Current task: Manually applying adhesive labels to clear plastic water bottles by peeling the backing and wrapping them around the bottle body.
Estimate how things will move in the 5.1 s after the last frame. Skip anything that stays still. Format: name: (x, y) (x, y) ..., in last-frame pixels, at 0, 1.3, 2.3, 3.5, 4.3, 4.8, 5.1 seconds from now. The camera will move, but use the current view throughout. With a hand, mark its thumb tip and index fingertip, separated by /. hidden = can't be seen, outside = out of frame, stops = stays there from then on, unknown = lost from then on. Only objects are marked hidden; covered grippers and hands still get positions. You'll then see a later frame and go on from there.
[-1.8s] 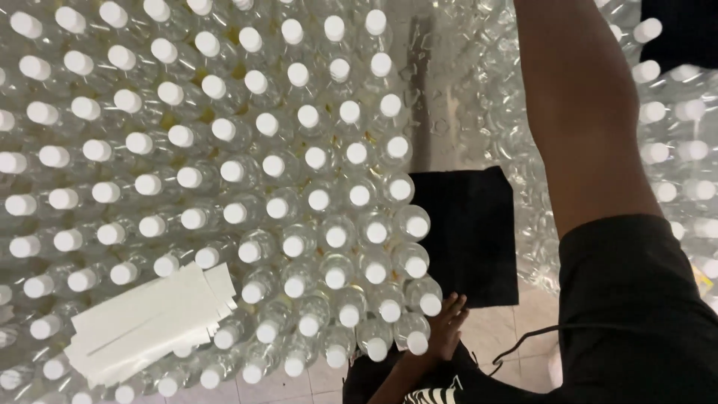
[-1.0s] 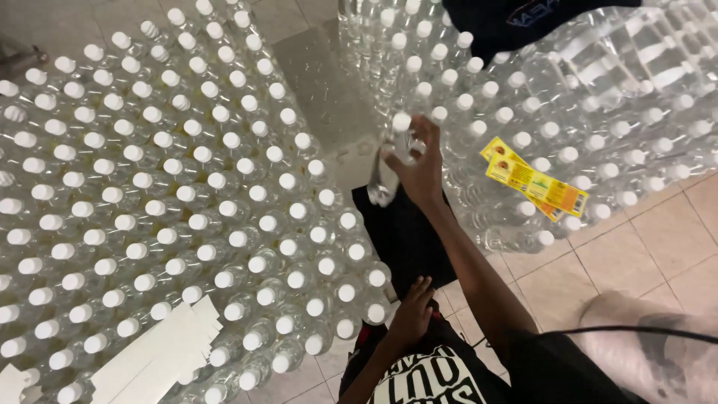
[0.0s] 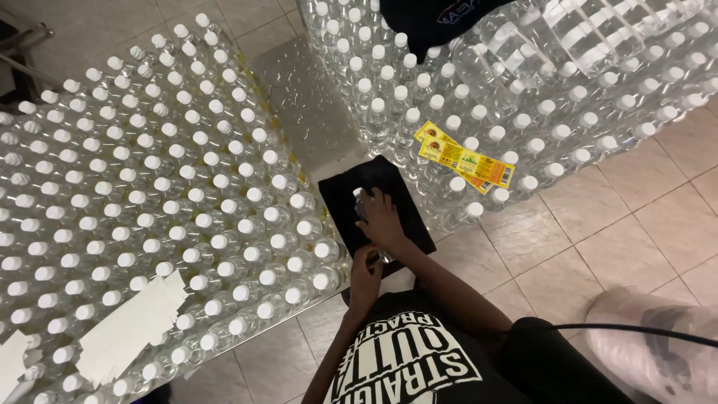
yellow adhesive label: (467, 159) (467, 159) (483, 159) (433, 223) (459, 211) (430, 214) (426, 215)
left hand: (379, 257)/(378, 245) (363, 220)/(364, 197) (392, 234)/(385, 210) (413, 219)/(414, 210) (434, 239)/(419, 216) (421, 220)/(404, 208) (409, 223)/(407, 215)
right hand: (358, 221)/(361, 190) (393, 222)/(385, 197) (445, 158)/(440, 150) (423, 228)/(429, 203) (500, 188)/(513, 183) (414, 229)/(426, 203) (423, 226)/(427, 205)

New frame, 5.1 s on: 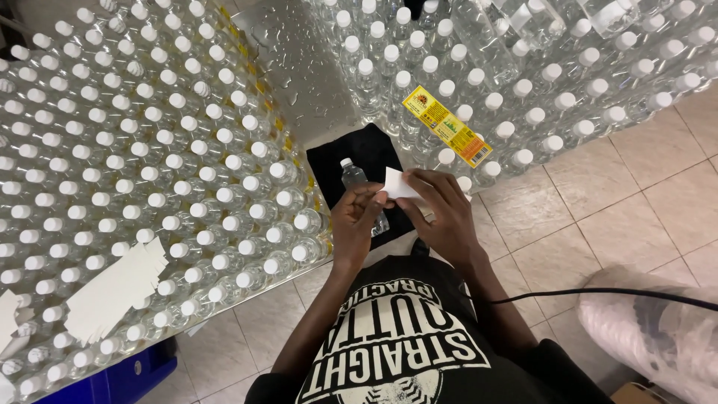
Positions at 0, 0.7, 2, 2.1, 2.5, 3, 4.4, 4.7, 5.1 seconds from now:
yellow adhesive label: (404, 186) (416, 189) (396, 211) (395, 217) (360, 202) (377, 177) (376, 193) (374, 217) (377, 204)
white backing paper strip: hidden (395, 188) hidden hidden (315, 207) (116, 278) (115, 285) stops
left hand: (384, 194)/(383, 186) (380, 192)/(381, 188) (390, 207)/(399, 184) (377, 204)/(394, 188) (278, 200)/(291, 186) (55, 317)/(53, 299) (360, 196)/(364, 198) (373, 207)/(354, 182) (393, 234)/(396, 229)
right hand: (398, 198)/(403, 175) (441, 181)/(436, 179) (393, 210)/(387, 201) (388, 211)/(382, 202) (400, 202)/(395, 196) (422, 180)/(421, 172) (398, 211)/(399, 200) (390, 215)/(398, 194) (393, 201)/(396, 199)

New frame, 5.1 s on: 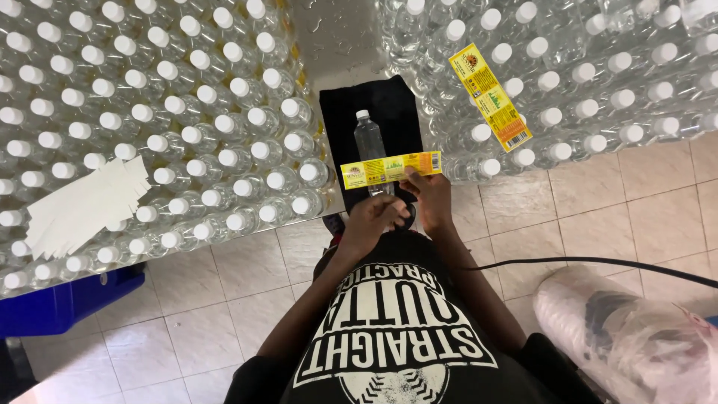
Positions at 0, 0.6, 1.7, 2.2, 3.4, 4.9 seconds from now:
clear plastic bottle with white cap: (371, 151) (371, 151) (371, 151) (371, 151) (394, 154) (461, 198)
yellow adhesive label: (390, 169) (382, 175) (379, 177) (379, 177) (412, 190) (467, 221)
left hand: (401, 205)/(403, 200) (367, 179)/(358, 180) (364, 179)/(359, 179) (363, 179)/(359, 181) (366, 181)/(342, 153) (506, 213)/(473, 163)
right hand: (405, 169)/(408, 167) (392, 171)/(398, 172) (388, 172)/(394, 174) (388, 173)/(393, 173) (417, 199)/(429, 153) (475, 226)/(480, 176)

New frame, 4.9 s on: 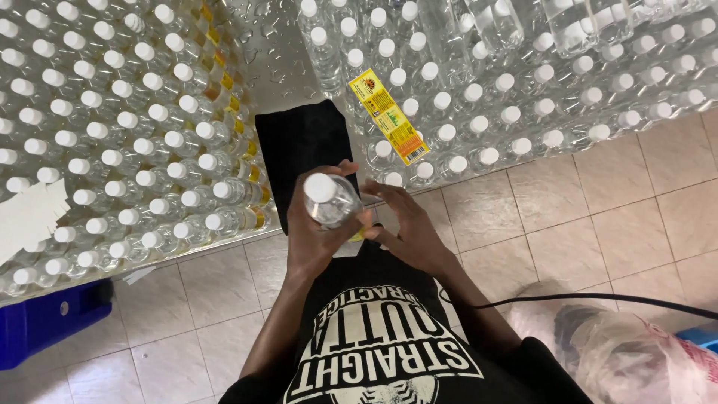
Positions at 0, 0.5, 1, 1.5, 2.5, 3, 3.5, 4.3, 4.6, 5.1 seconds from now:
clear plastic bottle with white cap: (334, 204) (389, 176) (348, 218) (347, 219) hidden hidden outside outside outside hidden
clear plastic bottle with white cap: (387, 184) (387, 184) (387, 184) (387, 184) (387, 184) (387, 184) (387, 184) (387, 184) (394, 186) (332, 186)
yellow adhesive label: (359, 228) (345, 182) (326, 202) (340, 226) hidden hidden outside outside outside hidden
yellow adhesive label: (388, 117) (388, 117) (388, 117) (388, 117) (388, 117) (388, 117) (388, 117) (400, 116) (400, 117) (412, 129)
left hand: (372, 217)/(339, 171) (367, 225)/(342, 197) (327, 202)/(298, 177) (338, 237)/(322, 200) (337, 231)/(333, 205) (329, 228)/(327, 203) (335, 233)/(335, 208) (353, 222)/(352, 196) (413, 207)/(395, 174) (338, 186)/(306, 169)
right hand: (361, 232)/(367, 185) (361, 203)/(402, 164) (316, 244)/(333, 191) (316, 244)/(317, 196) unknown

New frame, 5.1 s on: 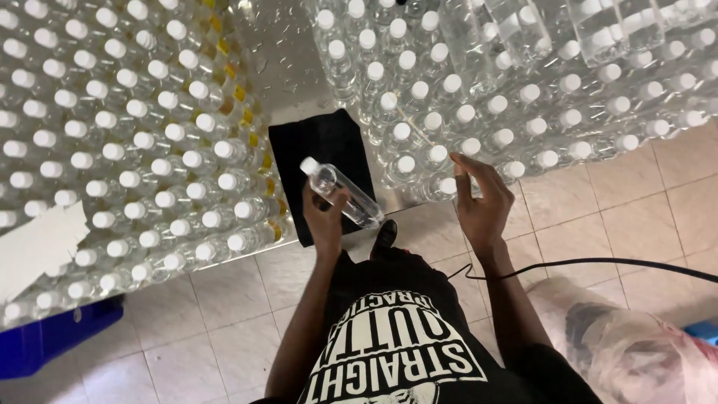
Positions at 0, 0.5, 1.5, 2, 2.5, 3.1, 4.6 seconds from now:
clear plastic bottle with white cap: (343, 194) (333, 194) (317, 197) stops
yellow adhesive label: (426, 138) (376, 187) (336, 198) (352, 204) (356, 195) (347, 202) (312, 184)
white backing paper strip: hidden hidden hidden hidden (337, 181) (345, 193) (254, 190)
left hand: (349, 195)/(315, 177) (338, 178)/(307, 166) (316, 192)/(313, 179) (338, 192)/(339, 179) (317, 182)/(325, 162) (335, 183)/(320, 152) (213, 187)/(231, 169)
right hand: (457, 166)/(450, 157) (415, 210)/(417, 195) (314, 203)/(329, 176) (340, 202)/(351, 184) (371, 184)/(374, 181) (364, 202)/(369, 182) (355, 188)/(347, 180)

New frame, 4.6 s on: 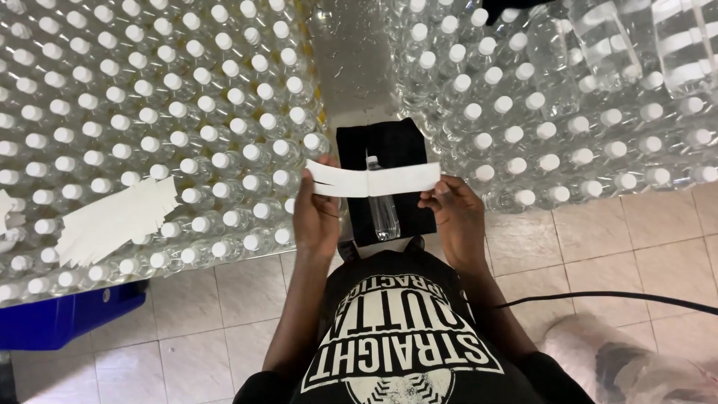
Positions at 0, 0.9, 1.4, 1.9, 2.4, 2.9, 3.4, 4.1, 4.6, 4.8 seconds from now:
clear plastic bottle with white cap: (381, 202) (381, 202) (381, 202) (381, 202) (381, 202) (381, 202) (381, 202) (381, 202) (385, 194) (392, 188)
yellow adhesive label: (395, 180) (411, 179) (418, 186) (400, 185) (393, 212) (386, 218) (386, 218) (386, 220) (390, 213) (396, 210)
left hand: (303, 173)/(317, 159) (36, 261)/(27, 258) (410, 208)/(405, 180) (381, 184)/(375, 178) (378, 214)/(369, 213) (374, 221)/(367, 223) (373, 221)/(366, 223) (375, 222)/(369, 224) (385, 215)/(376, 217) (390, 215)/(379, 215)
right hand: (440, 187)/(431, 179) (452, 180)/(448, 171) (433, 188)/(422, 180) (406, 224)/(396, 222) (408, 209)/(409, 213) (402, 215)/(406, 213) (400, 215)/(405, 212) (400, 217)/(404, 213) (394, 208)/(403, 207) (399, 209)/(413, 204)

